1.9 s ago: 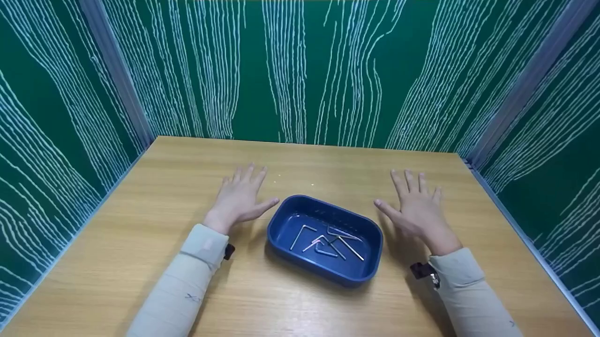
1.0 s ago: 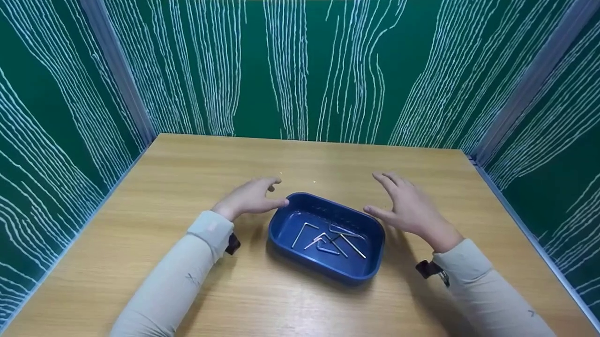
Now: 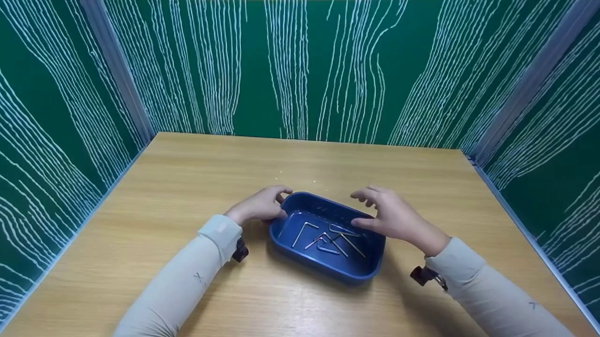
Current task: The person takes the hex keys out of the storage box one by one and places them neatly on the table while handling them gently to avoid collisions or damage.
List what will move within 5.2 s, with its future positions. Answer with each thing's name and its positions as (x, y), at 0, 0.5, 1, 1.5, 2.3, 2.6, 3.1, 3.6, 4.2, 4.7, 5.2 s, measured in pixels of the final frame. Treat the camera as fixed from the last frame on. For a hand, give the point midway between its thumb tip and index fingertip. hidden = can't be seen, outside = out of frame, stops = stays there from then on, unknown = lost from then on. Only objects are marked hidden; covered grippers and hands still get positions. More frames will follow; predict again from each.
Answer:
L-shaped metal hex key: (348, 241) (348, 241) (348, 241) (347, 239) (345, 238) (345, 238) (344, 233) (353, 215) (363, 196) (376, 186) (388, 179)
right hand: (364, 208) (357, 219) (356, 233) (360, 239) (363, 239) (364, 239) (361, 234) (367, 216) (377, 199) (388, 188) (400, 180)

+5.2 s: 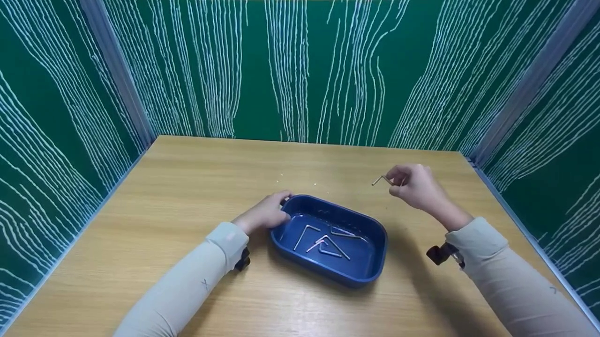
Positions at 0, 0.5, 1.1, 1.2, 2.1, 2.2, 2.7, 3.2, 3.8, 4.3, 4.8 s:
L-shaped metal hex key: (389, 182) (399, 177) (414, 176) (416, 176) (432, 185) (434, 186) (435, 194) (438, 200) (436, 204) stops
right hand: (401, 183) (411, 178) (423, 177) (425, 177) (444, 185) (446, 187) (449, 197) (451, 205) (451, 208) (447, 210) (447, 200)

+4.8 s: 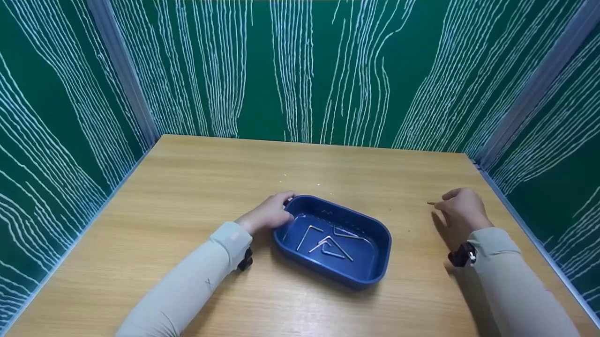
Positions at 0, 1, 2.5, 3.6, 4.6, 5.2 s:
right hand: (452, 202) (432, 186) (400, 184) (383, 192) (366, 204) (356, 214)

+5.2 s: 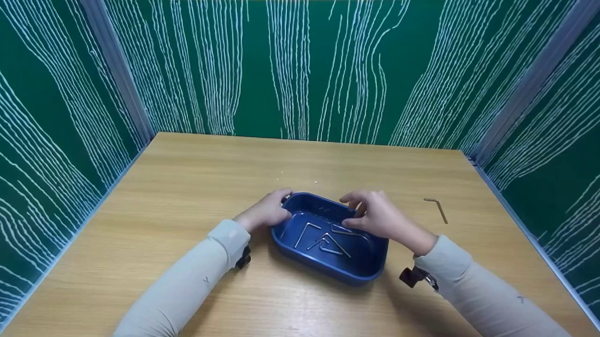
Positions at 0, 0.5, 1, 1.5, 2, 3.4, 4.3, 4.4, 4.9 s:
L-shaped metal hex key: (336, 242) (336, 242) (336, 242) (334, 241) (335, 241) (337, 232) (344, 215) (345, 213) (355, 201)
right hand: (354, 211) (349, 223) (345, 231) (344, 237) (345, 237) (349, 232) (356, 214) (357, 213) (365, 202)

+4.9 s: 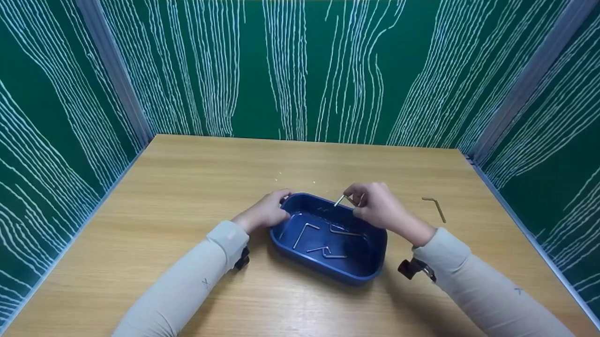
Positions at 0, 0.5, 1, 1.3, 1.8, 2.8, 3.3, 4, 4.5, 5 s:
L-shaped metal hex key: (352, 201) (364, 193) (373, 189) (379, 187) (387, 185) (405, 184) (412, 185) (421, 190) (427, 195) (431, 202)
right hand: (363, 202) (374, 193) (384, 188) (389, 187) (396, 184) (413, 181) (420, 182) (430, 188) (438, 192) (440, 199)

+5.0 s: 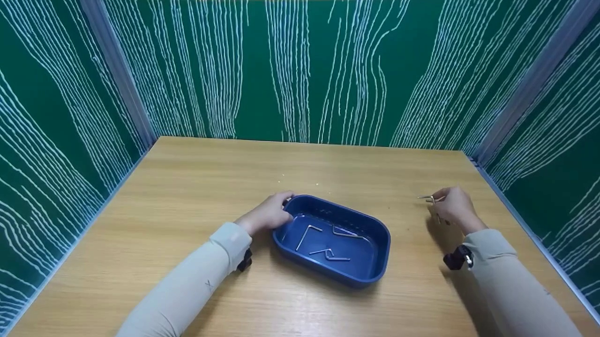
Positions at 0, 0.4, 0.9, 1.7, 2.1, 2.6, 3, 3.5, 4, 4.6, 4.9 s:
L-shaped metal hex key: (434, 205) (433, 206) (432, 209) (435, 217) (435, 217) (435, 217) (435, 217) (435, 217) (435, 217) hidden hidden
right hand: (443, 202) (443, 204) (444, 210) (446, 207) (445, 200) (435, 191) (425, 188) (410, 188) (399, 191) (385, 199) (380, 204)

